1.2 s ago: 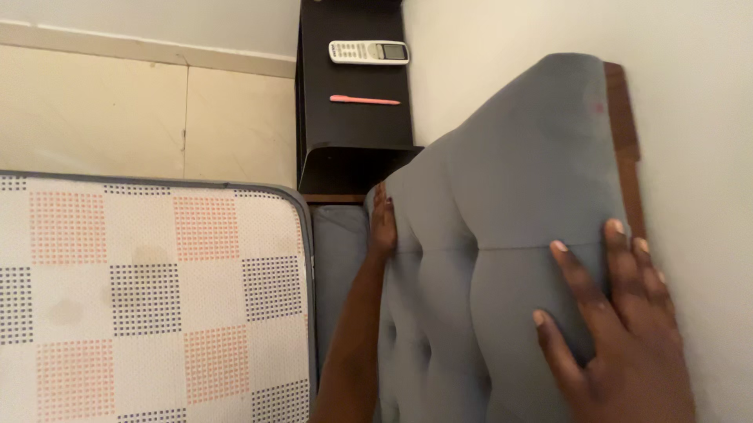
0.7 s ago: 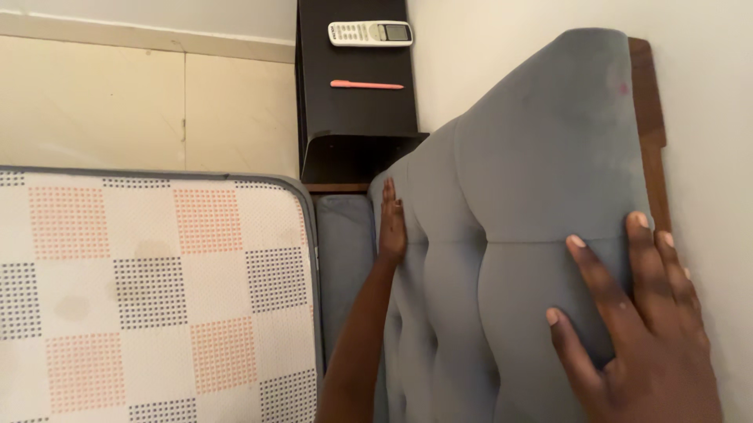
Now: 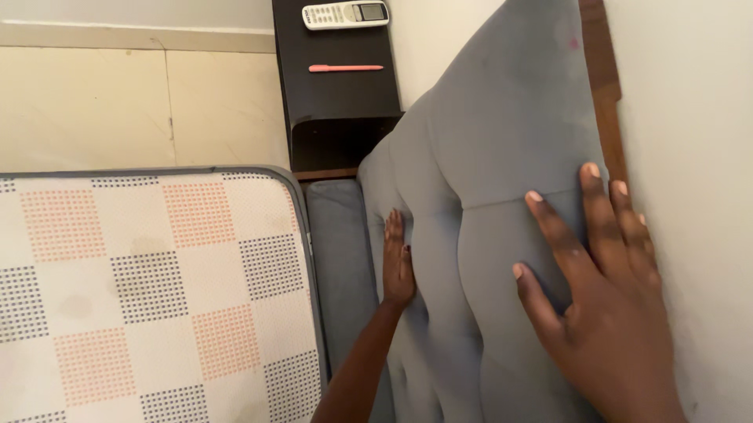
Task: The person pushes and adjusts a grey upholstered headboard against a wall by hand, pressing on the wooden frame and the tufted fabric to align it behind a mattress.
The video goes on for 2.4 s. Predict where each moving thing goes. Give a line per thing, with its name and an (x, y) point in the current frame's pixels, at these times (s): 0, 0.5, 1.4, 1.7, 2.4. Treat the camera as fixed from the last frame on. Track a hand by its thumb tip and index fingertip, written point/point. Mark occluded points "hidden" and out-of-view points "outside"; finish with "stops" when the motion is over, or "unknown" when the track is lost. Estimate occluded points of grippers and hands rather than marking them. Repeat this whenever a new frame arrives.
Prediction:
grey tufted upholstered headboard: (476, 258) (484, 268) (499, 297) (502, 292) (506, 295)
left hand: (407, 243)/(395, 216) (451, 314)/(433, 273) (466, 385)/(449, 338) (432, 345)/(411, 321) (440, 370)/(413, 343)
right hand: (521, 271)/(536, 202) (525, 262)/(539, 195) (544, 257)/(562, 190) (549, 257)/(576, 196) (565, 249)/(595, 192)

